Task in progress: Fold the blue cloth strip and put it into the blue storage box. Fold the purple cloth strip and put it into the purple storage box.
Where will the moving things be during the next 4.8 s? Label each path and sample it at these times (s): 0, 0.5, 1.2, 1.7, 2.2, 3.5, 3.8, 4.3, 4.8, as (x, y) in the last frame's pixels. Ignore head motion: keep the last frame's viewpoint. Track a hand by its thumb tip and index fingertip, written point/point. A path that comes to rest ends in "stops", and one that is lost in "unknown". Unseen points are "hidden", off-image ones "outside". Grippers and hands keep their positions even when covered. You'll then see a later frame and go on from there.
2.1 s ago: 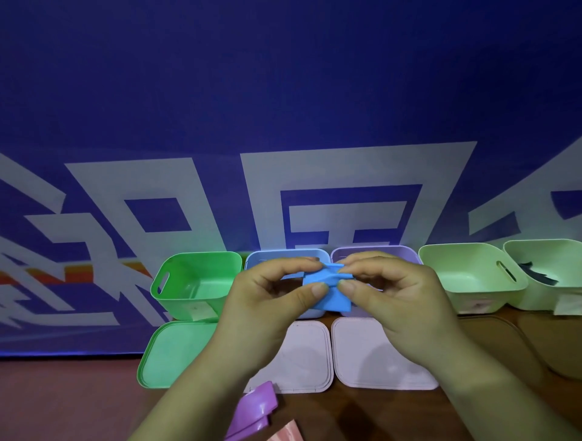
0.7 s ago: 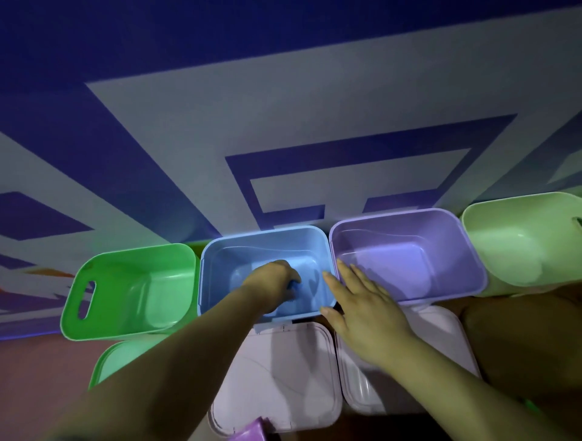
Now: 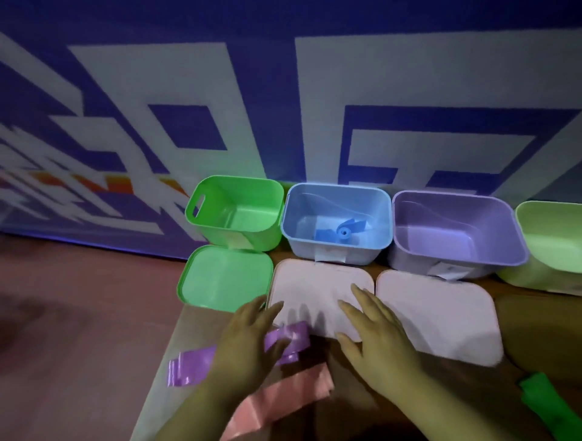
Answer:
purple cloth strip: (273, 344) (273, 344) (273, 344) (243, 371) (247, 363) (258, 336) (254, 333) (261, 372) (247, 357)
left hand: (287, 343)/(280, 305) (219, 421)/(199, 377) (172, 394)/(161, 370) (173, 382)/(168, 380) (184, 380)/(182, 374) (187, 351)/(179, 344) (186, 352)/(167, 340) outside/(153, 403) outside/(148, 399)
right hand: (340, 338)/(340, 306) (271, 394)/(270, 353) (192, 371)/(180, 340) (188, 357)/(188, 354) (201, 352)/(202, 347) (223, 349)/(220, 347) (211, 381)/(203, 386) (190, 429)/outside (195, 417)/(178, 428)

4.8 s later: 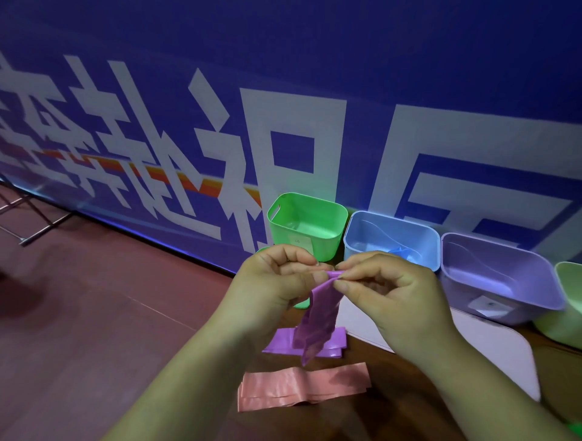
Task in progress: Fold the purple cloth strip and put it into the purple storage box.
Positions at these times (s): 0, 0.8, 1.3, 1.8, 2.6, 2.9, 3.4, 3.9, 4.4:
purple cloth strip: (319, 316) (301, 309) (290, 339) (295, 331) (310, 304) (325, 294) (324, 288) (333, 279) (330, 287)
left hand: (328, 282)/(316, 265) (300, 284)/(299, 274) (289, 314)/(292, 308) (292, 313)/(293, 307) (303, 292)/(303, 285) (314, 285)/(312, 271) (324, 268)/(316, 254) (327, 262)/(324, 242) (320, 262)/(314, 252)
right hand: (337, 285)/(338, 278) (317, 289)/(321, 279) (346, 332)/(347, 327) (342, 335)/(341, 325) (335, 281)/(335, 272) (336, 273)/(339, 262) (341, 262)/(344, 253) (343, 261)/(343, 252) (347, 281)/(344, 254)

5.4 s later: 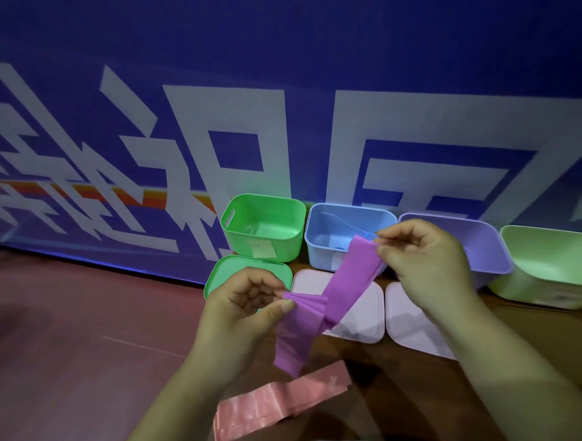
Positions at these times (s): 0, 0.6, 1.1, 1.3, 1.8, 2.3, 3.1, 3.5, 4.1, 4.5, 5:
purple cloth strip: (320, 309) (372, 344) (396, 359) (399, 362) (387, 347) (416, 345) (426, 349) (422, 350) (419, 355) (424, 358) (426, 361)
left hand: (291, 308)/(284, 289) (363, 330)/(353, 309) (377, 326)/(373, 297) (388, 328)/(383, 297) (383, 312)/(376, 298) (401, 301)/(399, 283) (408, 316)/(420, 296) (411, 317)/(416, 296) (420, 330)/(422, 304) (414, 334)/(419, 306) (422, 333)/(418, 319)
right hand: (380, 250)/(380, 238) (393, 303)/(404, 285) (420, 333)/(435, 310) (419, 339)/(436, 314) (406, 333)/(410, 303) (424, 300)/(433, 286) (434, 315)/(440, 290) (436, 322)/(439, 298) (437, 316)/(430, 304) (432, 326)/(426, 319) (437, 319)/(430, 316)

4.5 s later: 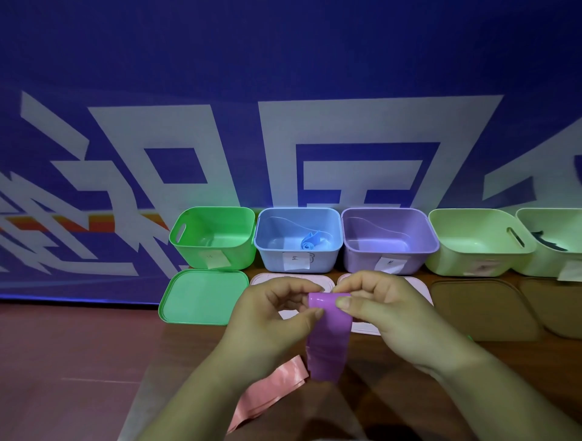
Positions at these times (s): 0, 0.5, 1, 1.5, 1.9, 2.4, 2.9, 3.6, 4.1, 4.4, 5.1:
purple cloth strip: (329, 333) (329, 335) (328, 331) (329, 330) (330, 331) (333, 328) (332, 325) (334, 327) (336, 321) (335, 325) (347, 332)
left hand: (320, 313)/(323, 287) (324, 310)/(323, 299) (316, 304)/(319, 299) (324, 300)/(326, 295) (329, 314)/(325, 294) (321, 301)/(319, 289) (323, 301)/(322, 287) (330, 308)/(327, 285) (331, 301)/(328, 278) (326, 301)/(324, 281) (335, 317)/(335, 287)
right hand: (336, 304)/(332, 299) (335, 296)/(331, 295) (334, 313)/(332, 284) (337, 306)/(334, 291) (337, 302)/(332, 293) (336, 307)/(334, 285) (338, 307)/(335, 285) (339, 301)/(335, 282) (338, 310)/(335, 278) (341, 304)/(337, 282) (349, 299)/(343, 285)

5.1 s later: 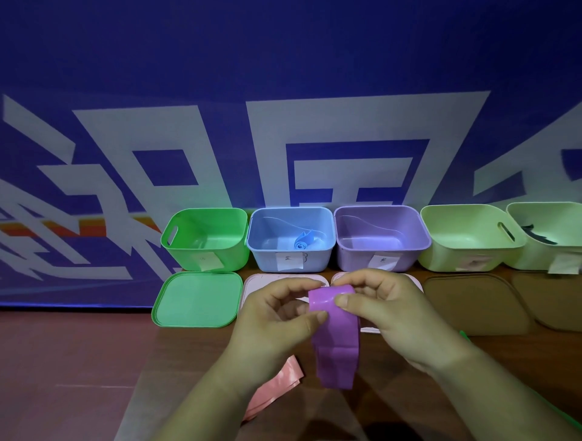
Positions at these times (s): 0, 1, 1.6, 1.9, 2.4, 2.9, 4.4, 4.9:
purple cloth strip: (336, 332) (358, 338) (357, 340) (356, 338) (356, 331) (354, 321) (359, 315) (358, 302)
left hand: (324, 318)/(323, 288) (352, 322)/(345, 284) (351, 322)/(346, 282) (343, 315)/(344, 283) (348, 307)/(343, 279) (356, 309)/(344, 267) (356, 306)/(343, 257) (358, 308)/(338, 255)
right hand: (338, 299)/(331, 285) (361, 316)/(357, 287) (364, 311)/(357, 286) (370, 321)/(359, 282) (362, 307)/(355, 280) (366, 292)/(358, 272) (366, 287)/(364, 261) (365, 282)/(372, 257)

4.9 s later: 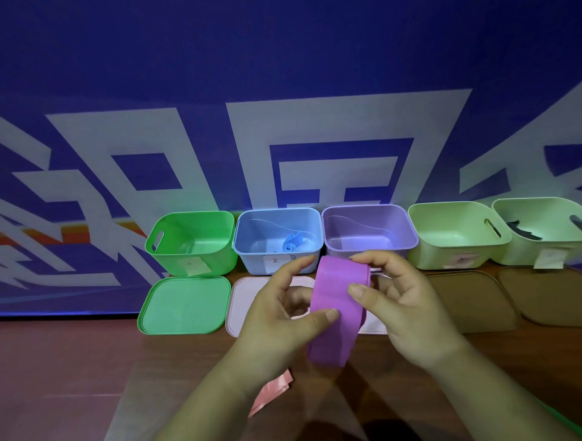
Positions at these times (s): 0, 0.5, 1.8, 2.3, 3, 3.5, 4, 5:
purple cloth strip: (337, 309) (338, 303) (341, 320) (347, 319) (342, 317) (346, 316) (342, 313) (346, 309)
left hand: (338, 315)/(318, 260) (337, 305)/(313, 250) (333, 284)/(330, 265) (339, 301)/(331, 267) (330, 282)/(333, 266) (342, 291)/(334, 258) (333, 287)/(332, 265) (345, 291)/(336, 261)
right hand: (344, 289)/(351, 263) (353, 282)/(358, 253) (343, 295)/(341, 266) (353, 284)/(344, 266) (347, 285)/(342, 258) (355, 276)/(345, 265) (348, 273)/(339, 259) (353, 271)/(341, 265)

